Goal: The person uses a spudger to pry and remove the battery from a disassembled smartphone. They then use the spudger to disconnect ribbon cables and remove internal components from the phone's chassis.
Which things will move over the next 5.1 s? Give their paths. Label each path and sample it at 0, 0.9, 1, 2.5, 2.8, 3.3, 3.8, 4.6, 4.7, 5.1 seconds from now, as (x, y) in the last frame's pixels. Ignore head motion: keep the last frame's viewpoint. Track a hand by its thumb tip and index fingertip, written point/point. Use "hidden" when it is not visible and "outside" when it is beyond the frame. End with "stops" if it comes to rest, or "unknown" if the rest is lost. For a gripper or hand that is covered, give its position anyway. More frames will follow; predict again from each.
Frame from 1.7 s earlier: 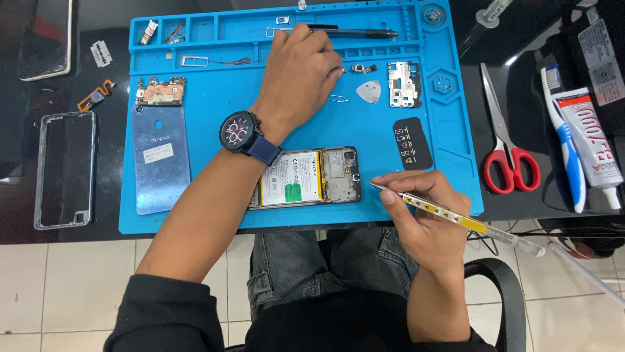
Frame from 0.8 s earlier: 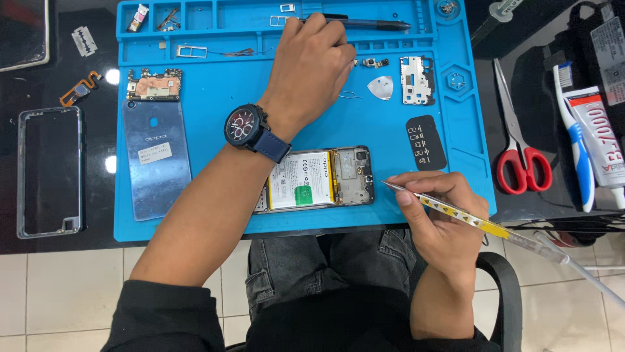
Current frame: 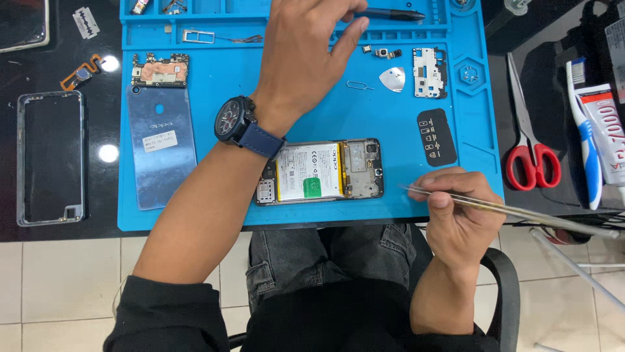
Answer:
metal tweezers with yellow grip: (503, 209) (471, 252) (442, 277) (398, 268) (395, 262) (401, 259) (405, 260) (393, 266) (394, 266) (411, 261)
left hand: (364, 24)/(360, 11) (333, 217)/(315, 178) (336, 216)/(316, 174) (337, 213)/(313, 177) (368, 220)/(349, 185) (366, 220)/(350, 185) (362, 201)/(363, 187) (366, 183)/(356, 187) stops
right hand: (438, 193)/(432, 186) (410, 216)/(426, 209) (400, 245)/(411, 233) (377, 230)/(380, 232) (374, 228)/(375, 229) (377, 226)/(379, 230) (380, 227)/(380, 230) (377, 228)/(378, 234) (377, 229)/(377, 236) (382, 225)/(387, 235)

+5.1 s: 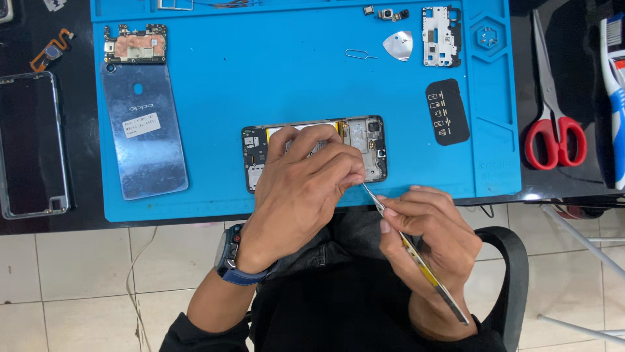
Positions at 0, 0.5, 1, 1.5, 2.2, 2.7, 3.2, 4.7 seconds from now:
metal tweezers with yellow grip: (413, 252) (424, 247) (445, 230) (459, 188) (456, 202) (440, 227) (412, 280) (404, 289)
smartphone chassis with screen: (315, 154) (313, 154) (313, 155) (314, 154) (313, 156) (321, 164) (326, 188) (328, 189)
white phone battery with green pull tab: (305, 139) (305, 139) (305, 139) (305, 139) (305, 139) (305, 139) (321, 189) (324, 192)
left hand: (362, 168)/(351, 175) (361, 168)/(349, 179) (362, 170)/(348, 178) (362, 169)/(348, 177) (363, 170)/(348, 178) (329, 165)/(319, 122) (329, 174)/(331, 162) (328, 165)/(328, 157)
right hand: (382, 214)/(388, 224) (386, 210)/(393, 219) (392, 207)/(391, 207) (399, 191)/(398, 193) (396, 201)/(403, 200) (386, 217)/(387, 218) (368, 253)/(380, 261) (360, 254)/(371, 263)

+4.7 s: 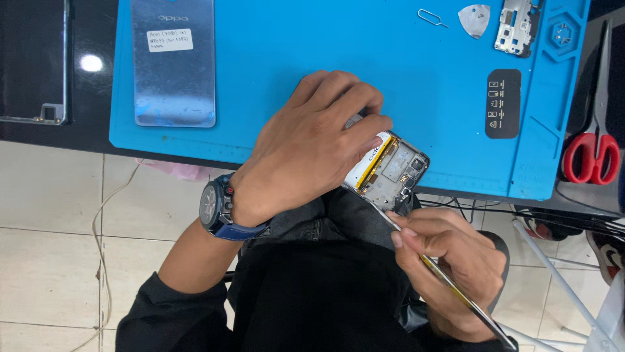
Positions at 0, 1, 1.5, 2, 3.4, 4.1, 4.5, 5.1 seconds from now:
metal tweezers with yellow grip: (438, 274) (442, 259) (418, 264) (429, 264) (461, 244) (430, 199) (425, 206) (389, 232)
smartphone chassis with screen: (371, 158) (349, 145) (349, 146) (351, 140) (374, 140) stops
white phone battery with green pull tab: (363, 161) (342, 140) (341, 141) (342, 135) (362, 138) (364, 138) (360, 140) (365, 139)
left hand: (378, 133)/(382, 123) (372, 215)/(371, 194) (372, 215)/(389, 212) (376, 216)/(380, 210) (354, 161)/(353, 142) (356, 146)/(351, 148) (367, 166)/(361, 160) (354, 164)/(352, 166)
right hand: (393, 232)/(405, 243) (410, 233)/(426, 216) (385, 217)/(418, 222) (392, 202)/(417, 210) (434, 179)/(436, 168) (383, 168)/(425, 136) (383, 170)/(418, 143) (360, 170)/(370, 173)

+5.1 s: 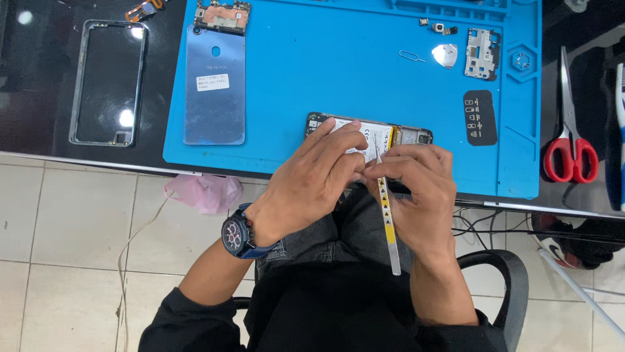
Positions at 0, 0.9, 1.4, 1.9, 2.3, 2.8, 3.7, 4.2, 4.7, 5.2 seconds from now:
metal tweezers with yellow grip: (386, 208) (388, 223) (448, 103) (439, 92) stops
smartphone chassis with screen: (369, 147) (369, 146) (370, 149) (380, 141) (442, 158) (465, 99) (479, 115) (479, 107) (475, 115) (501, 123)
white phone battery with green pull tab: (364, 144) (364, 146) (363, 148) (368, 139) (416, 162) (448, 114) (449, 135) (433, 112) (375, 62) (341, 83)
left hand: (357, 165)/(355, 165) (354, 175)/(354, 172) (354, 172)/(353, 174) (344, 166)/(352, 166) (407, 204)/(409, 200) (447, 162)/(424, 170) (444, 129)/(402, 159) (413, 96)/(400, 143) (343, 27)/(345, 66) (334, 100)/(321, 105)
right hand: (363, 172)/(370, 172) (374, 189)/(378, 192) (445, 129)/(469, 131) (469, 194)/(476, 176) (421, 232)/(422, 171) (514, 141)/(432, 87) (538, 117)/(445, 94) (551, 103)/(465, 69) (541, 119)/(458, 79) (526, 122)/(487, 107)

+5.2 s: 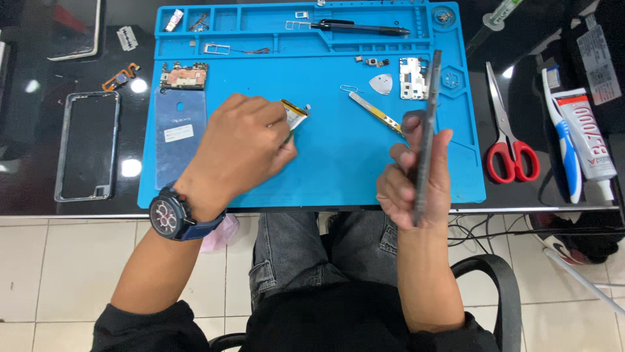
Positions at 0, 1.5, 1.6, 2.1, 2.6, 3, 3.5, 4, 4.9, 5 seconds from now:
smartphone chassis with screen: (427, 138) (445, 164) (444, 164) (433, 167) (424, 171) (420, 167) (413, 169) (403, 163) stops
white phone battery with green pull tab: (288, 119) (291, 124) (292, 121) (284, 115) (203, 21) (52, 76) (16, 150) (26, 137) (30, 147) (30, 147)
left hand: (284, 135)/(273, 140) (293, 130)/(301, 110) (295, 126)/(300, 111) (288, 106)/(294, 91) (234, 21)/(205, 0) (96, 83)/(62, 58) (45, 124)/outside (35, 113)/(2, 130) (207, 179)/(187, 138) (212, 186)/(198, 153)
right hand: (448, 135)/(411, 126) (504, 150)/(390, 145) (502, 150)/(388, 143) (490, 146)/(375, 146) (480, 150)/(368, 150) (473, 154)/(360, 151) (464, 154)/(354, 148) (443, 171)/(367, 138) (455, 158)/(362, 143) (456, 161)/(364, 146)

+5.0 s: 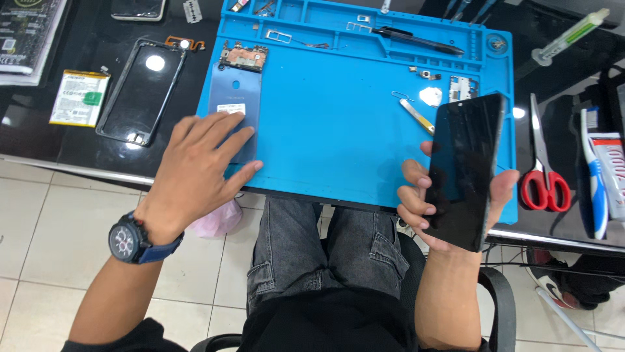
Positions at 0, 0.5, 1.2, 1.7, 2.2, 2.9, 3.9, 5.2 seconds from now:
smartphone chassis with screen: (464, 171) (480, 147) (414, 32) (398, 34) (405, 41) (403, 41) (409, 66) (394, 97)
left hand: (259, 165)/(251, 131) (263, 177)/(250, 142) (420, 95)/(405, 1) (385, 65)/(410, 31) (385, 57)/(414, 32) (398, 59)/(414, 41) (391, 77)/(415, 61) (380, 122)/(388, 112)
right hand: (515, 176)/(423, 149) (530, 153)/(435, 121) (417, 54)/(415, 8) (415, 44)/(428, 28) (425, 34)/(435, 17) (437, 40)/(433, 41) (406, 53)/(419, 50) (458, 50)/(470, 45)

